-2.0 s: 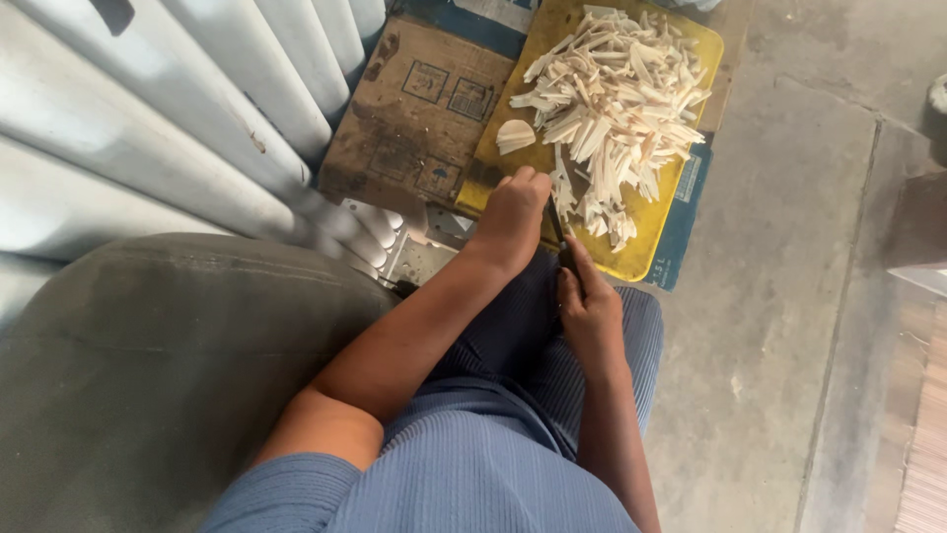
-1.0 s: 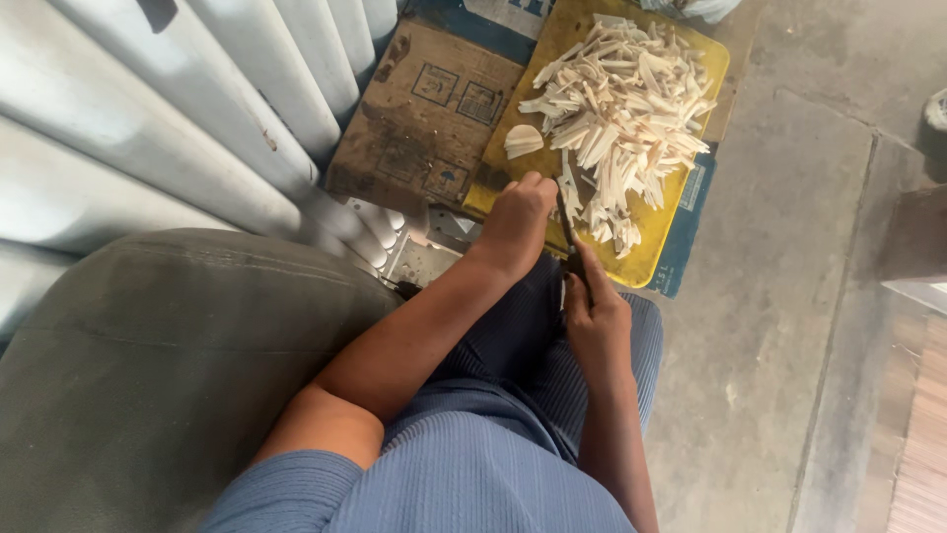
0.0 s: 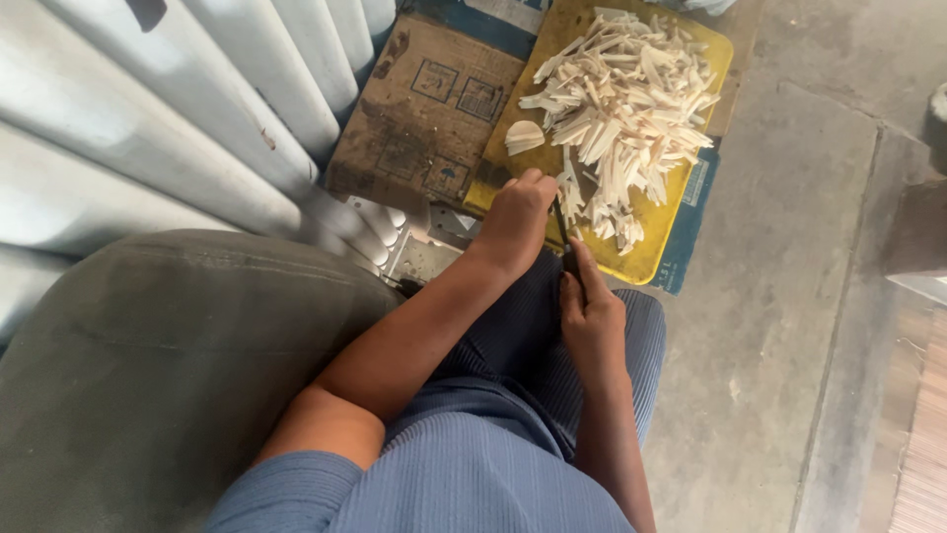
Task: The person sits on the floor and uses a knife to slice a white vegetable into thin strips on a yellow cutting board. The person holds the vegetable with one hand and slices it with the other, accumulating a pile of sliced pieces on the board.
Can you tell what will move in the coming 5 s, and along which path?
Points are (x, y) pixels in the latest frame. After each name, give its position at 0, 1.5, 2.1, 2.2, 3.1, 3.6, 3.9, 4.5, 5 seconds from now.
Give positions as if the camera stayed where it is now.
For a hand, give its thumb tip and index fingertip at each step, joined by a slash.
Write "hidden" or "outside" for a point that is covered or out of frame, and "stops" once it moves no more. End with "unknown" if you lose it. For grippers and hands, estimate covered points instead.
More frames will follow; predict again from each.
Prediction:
black-handled knife: (565, 240) (561, 238) (569, 236) (577, 229) (630, 237) (646, 249) (659, 250) (646, 259) (637, 258)
left hand: (539, 202)/(548, 198) (540, 199)/(550, 197) (543, 198)/(548, 194) (547, 196)/(553, 186) (576, 220)/(629, 207) (579, 195)/(631, 185) (577, 191)/(623, 172) (522, 145)/(525, 135) (521, 150)/(522, 136)
right hand: (567, 274)/(578, 237) (566, 277)/(573, 241) (570, 271)/(576, 237) (579, 266)/(584, 232) (622, 267)/(638, 225) (637, 288)/(657, 245) (644, 296)/(671, 256) (636, 302)/(664, 264) (627, 302)/(654, 263)

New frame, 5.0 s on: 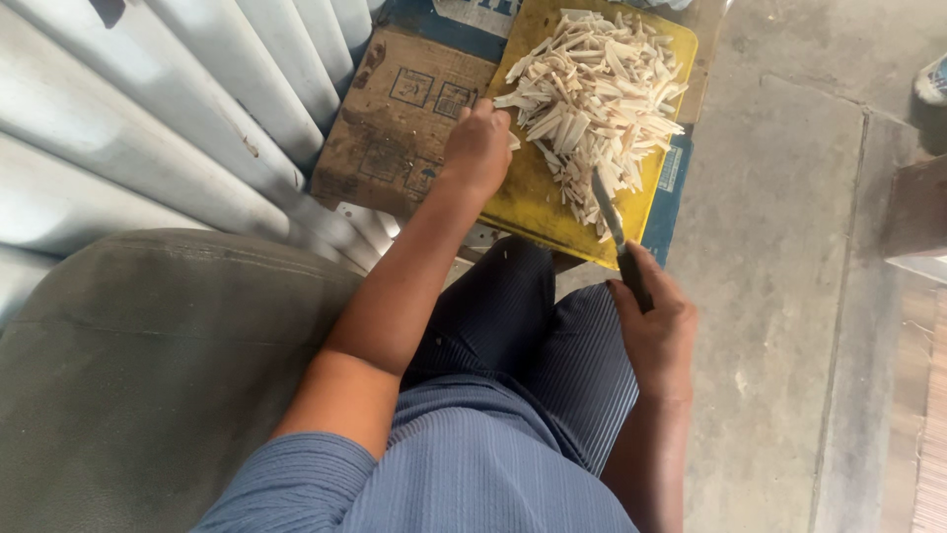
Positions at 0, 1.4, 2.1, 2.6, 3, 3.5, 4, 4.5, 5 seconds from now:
black-handled knife: (618, 237) (551, 241) (553, 233) (549, 228) (551, 227) (546, 231) stops
white vegetable chunk: (511, 141) (529, 195) (534, 192) (532, 185) (533, 185) (532, 182) (530, 186) (527, 181) (525, 179)
left hand: (503, 143)/(504, 130) (517, 200)/(524, 196) (519, 199)/(522, 194) (518, 200)/(521, 193) (518, 204)/(521, 194) (520, 198)/(522, 189) (514, 204)/(515, 191) (514, 201)/(517, 197) (512, 198)/(515, 190)
right hand: (613, 281)/(636, 241) (558, 269)/(559, 232) (559, 269)/(561, 231) (555, 259)/(558, 224) (559, 260)/(561, 224) (553, 261)/(556, 230) (553, 265)/(557, 228) (553, 260)/(552, 230) (546, 255)/(550, 221)

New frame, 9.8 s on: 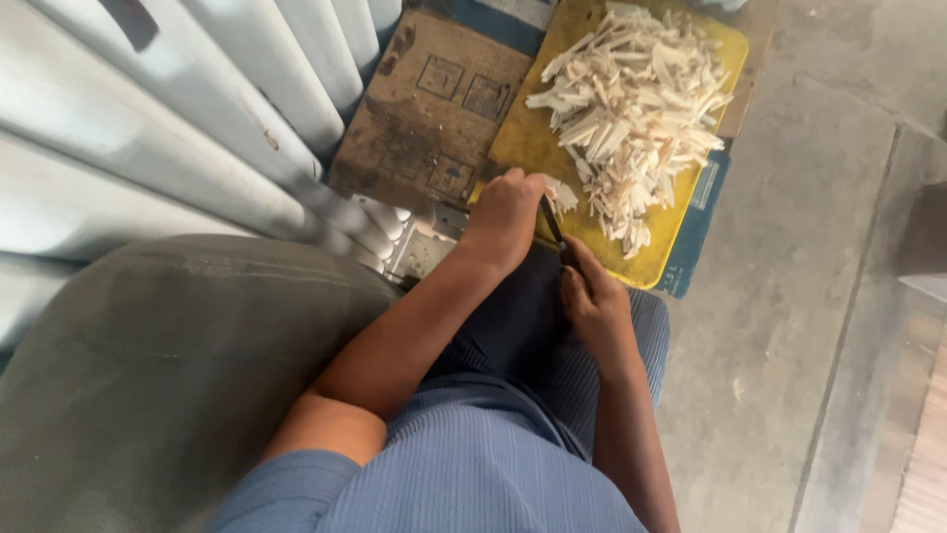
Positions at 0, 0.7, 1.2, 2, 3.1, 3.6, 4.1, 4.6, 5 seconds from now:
black-handled knife: (558, 237) (555, 243) (609, 239) (634, 256) (690, 235) (644, 243) (658, 231) (699, 172) (688, 156)
yellow cutting board: (611, 127) (611, 127) (611, 127) (611, 127) (603, 136) (592, 133) (599, 133) stops
left hand: (529, 199)/(538, 196) (529, 199)/(534, 195) (579, 202)/(598, 194) (581, 199)/(615, 187) (522, 157)/(509, 110) (506, 130)/(497, 92) (569, 172)/(536, 101) (617, 250)/(615, 148) (623, 222)/(626, 128)
right hand: (565, 273)/(563, 240) (562, 280)/(562, 246) (604, 266)/(616, 228) (628, 296)/(642, 252) (667, 259)/(678, 249) (625, 273)/(635, 254) (639, 267)/(659, 245) (659, 215)/(702, 186) (649, 193)/(699, 151)

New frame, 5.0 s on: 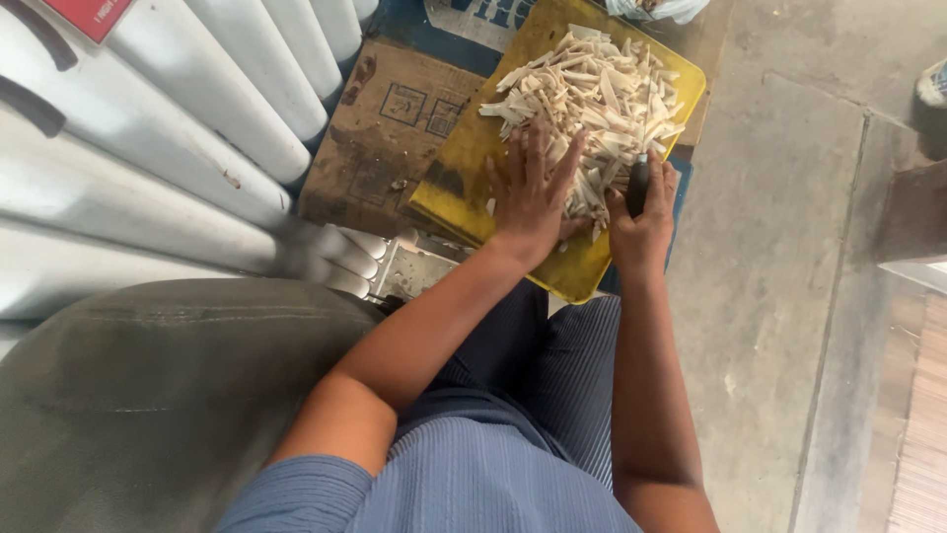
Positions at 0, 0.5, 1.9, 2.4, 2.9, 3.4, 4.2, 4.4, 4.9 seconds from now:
black-handled knife: (644, 154) (639, 169) (676, 116) (633, 133) (577, 172) (602, 173) (596, 250) (594, 242) (605, 256)
pile of white vegetable strips: (587, 117) (584, 109) (581, 106) (576, 101) (572, 101) (572, 105) stops
left hand: (589, 223)/(578, 133) (559, 205)/(535, 113) (549, 164)/(550, 116) (567, 216)/(566, 215) (535, 197)/(530, 187) (529, 207)/(535, 187) (559, 201)/(560, 190) (560, 213)/(585, 195) (565, 230)/(568, 194)
right hand: (611, 193)/(654, 148) (609, 210)/(646, 171) (653, 158)/(671, 130) (616, 171)/(636, 153) (557, 210)/(572, 190) (578, 220)/(588, 194) (591, 289)/(596, 252) (592, 282)/(596, 246) (599, 302)/(611, 262)

